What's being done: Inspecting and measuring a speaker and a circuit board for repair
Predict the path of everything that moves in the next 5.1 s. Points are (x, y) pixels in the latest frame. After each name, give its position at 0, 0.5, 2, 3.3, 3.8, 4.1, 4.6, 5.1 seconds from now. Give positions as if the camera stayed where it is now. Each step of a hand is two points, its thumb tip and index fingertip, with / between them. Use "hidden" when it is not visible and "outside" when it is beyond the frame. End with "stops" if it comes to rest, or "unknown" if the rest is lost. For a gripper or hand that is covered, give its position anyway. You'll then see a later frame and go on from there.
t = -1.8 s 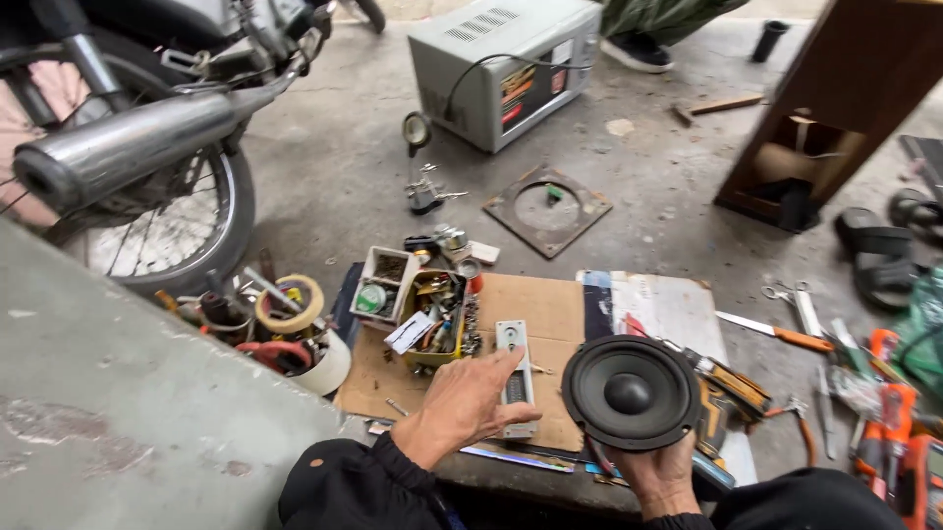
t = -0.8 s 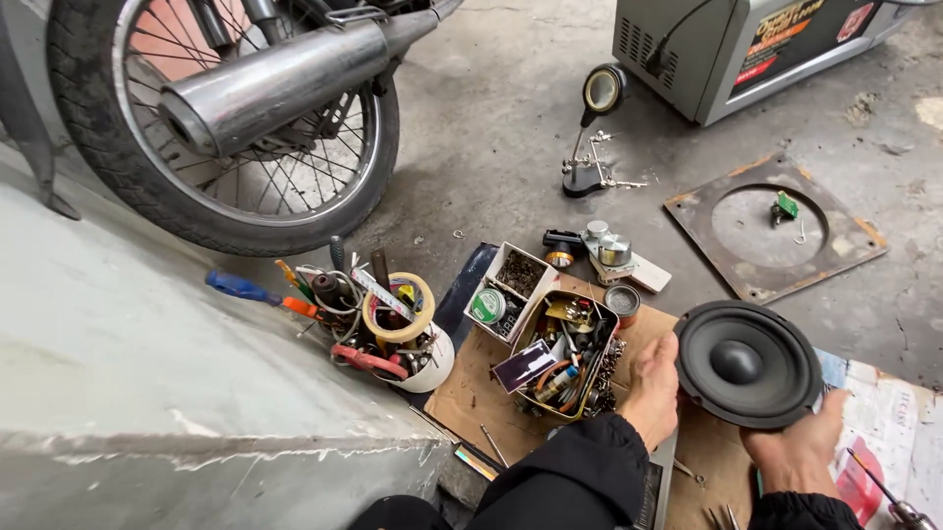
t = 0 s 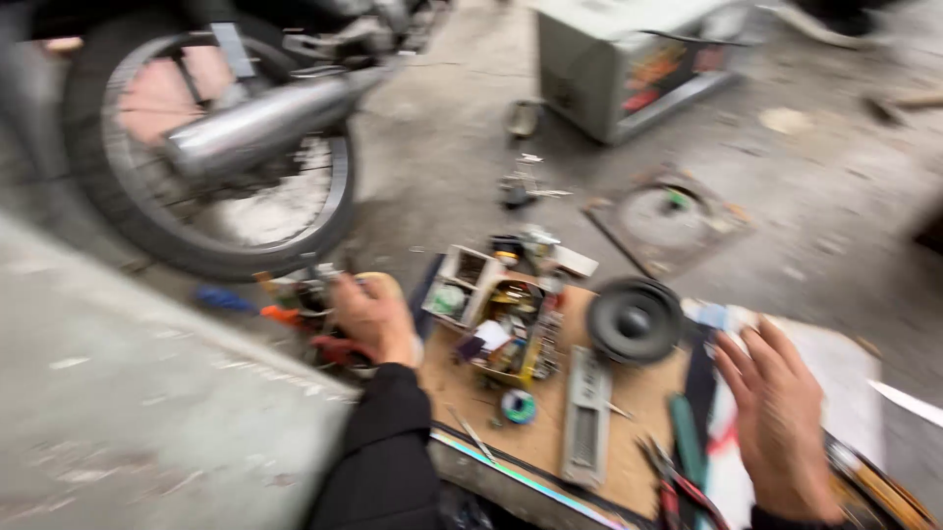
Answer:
steel ruler: (333, 278) (590, 327) (685, 290) (623, 287) (620, 302) stops
left hand: (368, 279)/(348, 275) (571, 305)/(573, 290) (653, 341)/(658, 348) (569, 277)/(575, 264) (577, 278)/(579, 271) (587, 273)/(585, 265) stops
right hand: (758, 336)/(758, 320) (668, 354)/(655, 333) (690, 286)/(689, 281) (671, 314)/(664, 302) (664, 338)/(662, 336) (651, 342)/(654, 343) (655, 343)/(655, 337) (651, 344)/(654, 333)

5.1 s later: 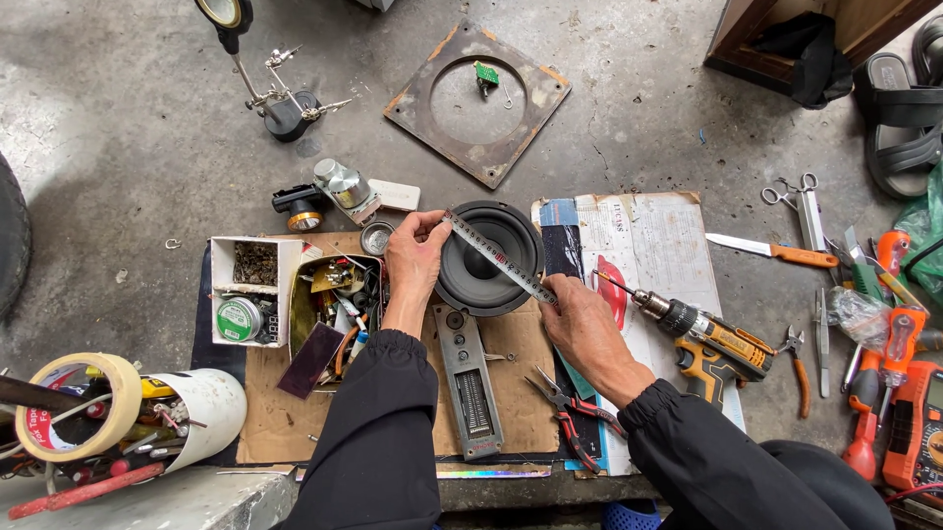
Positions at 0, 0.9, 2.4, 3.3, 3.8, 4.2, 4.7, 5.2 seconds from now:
steel ruler: (502, 259) (503, 264) (494, 259) (500, 261) (554, 257) (484, 323) (252, 427) (534, 375)
left hand: (449, 228)/(442, 215) (446, 231)/(443, 217) (433, 235)/(443, 215) (438, 237)/(449, 217) (427, 263)/(416, 247) (497, 347)/(520, 303) (322, 426)/(316, 428) (536, 399)/(552, 348)
right hand: (542, 309)/(542, 292) (540, 310)/(544, 297) (538, 307)/(541, 295) (538, 308)/(540, 296) (598, 319)/(584, 308) (548, 393)/(538, 405) (560, 366)/(536, 323) (529, 427)/(518, 430)

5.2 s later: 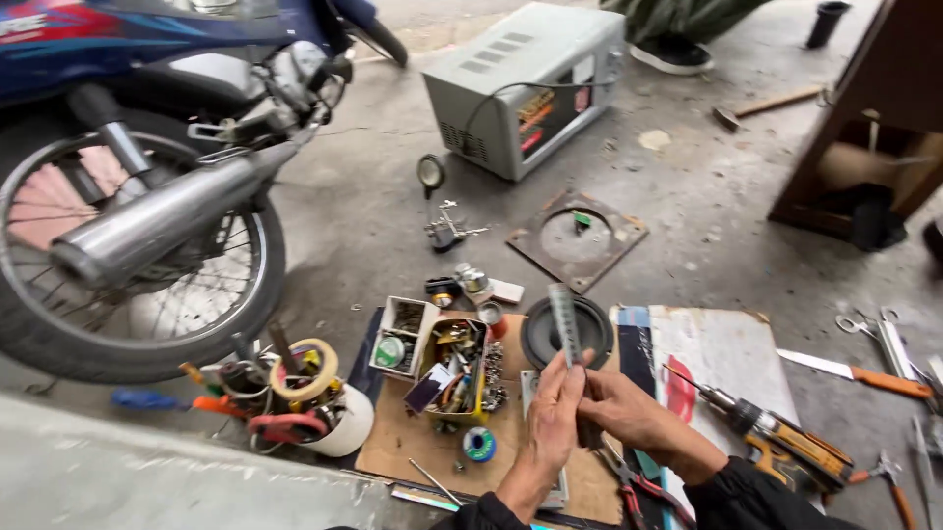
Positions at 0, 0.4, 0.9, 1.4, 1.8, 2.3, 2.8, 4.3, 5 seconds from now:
round black speaker driver: (567, 336) (553, 335) (566, 321) (562, 314) (559, 302) (593, 337) (588, 329) (369, 256) (373, 258)
steel ruler: (570, 350) (685, 310) (647, 399) (660, 414) stops
left hand: (572, 369)/(589, 355) (520, 355)/(514, 354) (540, 326)/(530, 319) (538, 301)/(529, 293) (572, 310)/(572, 296) (625, 366)/(634, 355) (595, 349)/(578, 320) (377, 253)/(341, 256) (337, 160)/(311, 159)
right hand: (568, 397)/(562, 406) (709, 349)/(704, 352) (679, 434)/(689, 413) (670, 377)/(683, 355) (671, 369)/(687, 345) (684, 367)/(703, 346) (674, 369)/(688, 346) (564, 350)/(580, 323) (567, 347)/(583, 320)

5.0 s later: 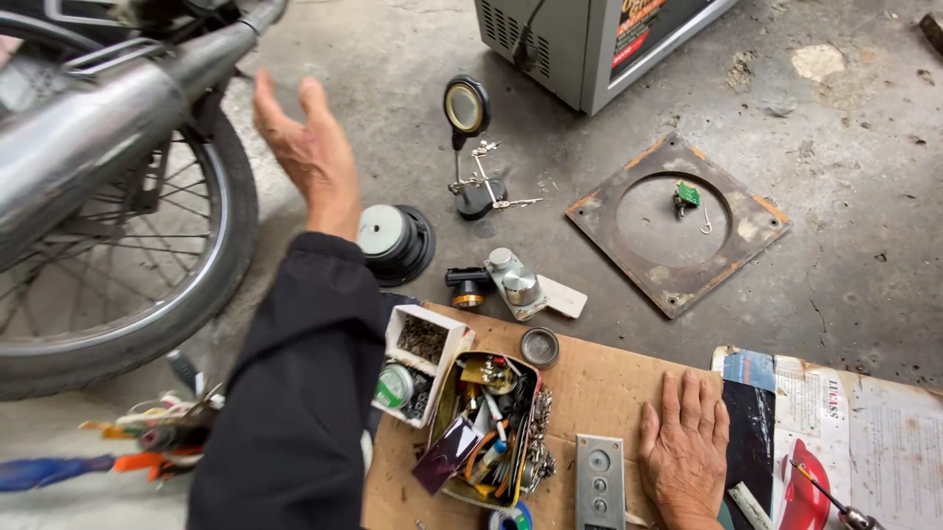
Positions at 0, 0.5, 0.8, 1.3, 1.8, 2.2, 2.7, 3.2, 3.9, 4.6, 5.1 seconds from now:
grey faceplate with circuit board: (600, 493) (600, 493) (600, 493) (595, 508) (587, 483) outside outside outside outside outside outside
left hand: (315, 91)/(271, 78) (618, 528)/(581, 465) outside outside/(558, 528) outside/(563, 515) outside outside outside outside outside outside
right hand: (645, 413)/(676, 376) (719, 430)/(714, 397) outside outside outside outside outside outside outside outside outside

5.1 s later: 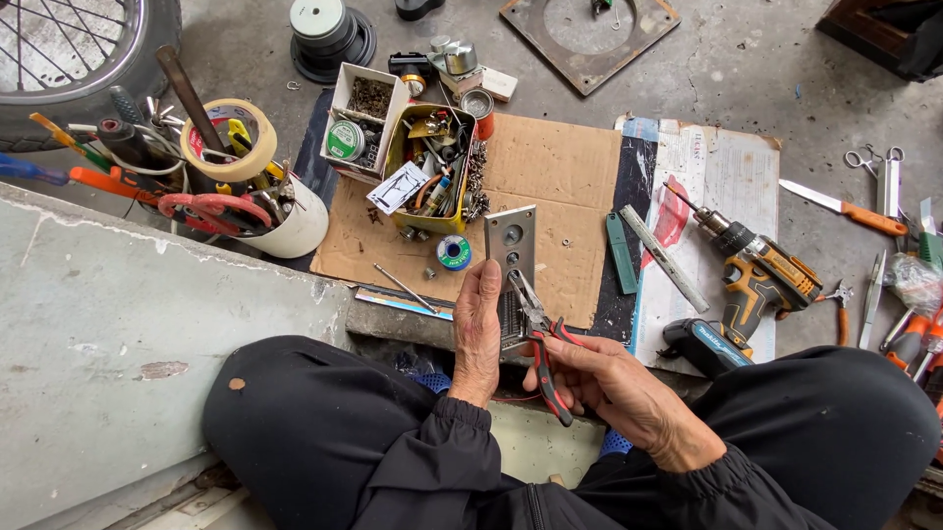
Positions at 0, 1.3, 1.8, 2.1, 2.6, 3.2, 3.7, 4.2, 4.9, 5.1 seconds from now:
grey faceplate with circuit board: (511, 277) (540, 274) (535, 297) (538, 290) (511, 275) (533, 281) (533, 282) (534, 285) (541, 274) (539, 282)
red-handled needle-nose pliers: (541, 328) (569, 327) (572, 302) (578, 298) (602, 311) (550, 327) (550, 323) (568, 323) (582, 291) (595, 298)
left hand: (488, 272)/(506, 272) (523, 281)/(526, 271) (504, 263)/(514, 271) (523, 279)/(522, 266) (502, 276)/(498, 262) (506, 288)/(512, 265) (509, 293)/(514, 262) (520, 289)/(518, 273) (530, 282)/(515, 255) (544, 279)/(524, 248)
right hand: (552, 340)/(534, 359) (571, 349)/(585, 377) (609, 306)/(584, 269) (618, 310)/(601, 256) (601, 338)/(613, 340) (557, 340)/(525, 355) (562, 328)/(525, 351) (569, 327)/(556, 360) (604, 303)/(603, 266) (606, 323)/(612, 294)

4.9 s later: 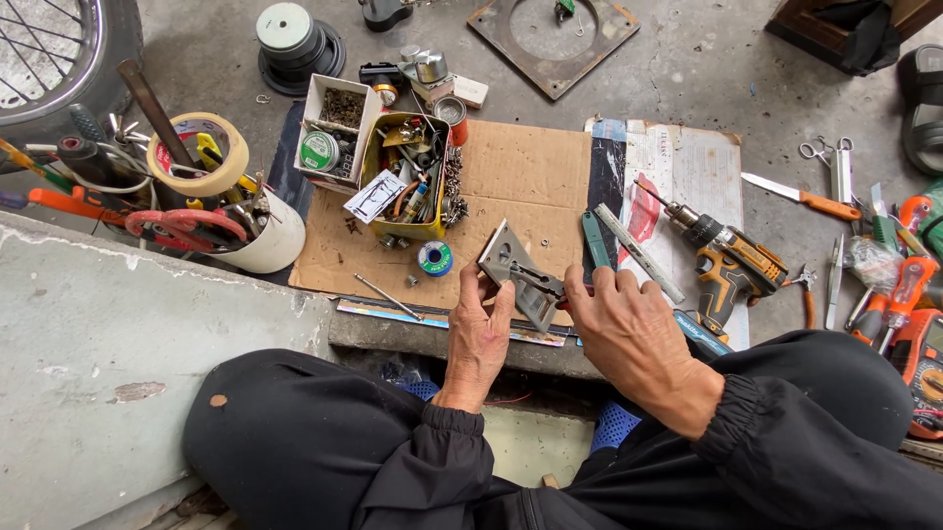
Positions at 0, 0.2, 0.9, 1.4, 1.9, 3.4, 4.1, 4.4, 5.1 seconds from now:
grey faceplate with circuit board: (520, 275) (519, 283) (521, 299) (494, 275) (498, 302) (496, 294) (485, 287) (489, 277) (495, 270)
red-handled needle-nose pliers: (561, 290) (574, 296) (587, 278) (570, 267) hidden (575, 277) (550, 284) (536, 333) (510, 326)
left hand: (510, 284)/(494, 258) (523, 280)/(503, 250) (513, 278)/(497, 256) (478, 266)/(455, 261) (463, 268)/(505, 274) (502, 286)/(500, 274) (483, 281)/(487, 268) (492, 283)/(486, 260) (496, 286)/(495, 270)
right hand: (583, 301)/(580, 265) (586, 319)/(590, 291) (611, 297)/(604, 258) (607, 281)/(583, 242) (528, 274)/(534, 265) (577, 299)/(584, 293) (554, 312)/(523, 294) (544, 351)/(524, 358) (523, 338)/(503, 352)

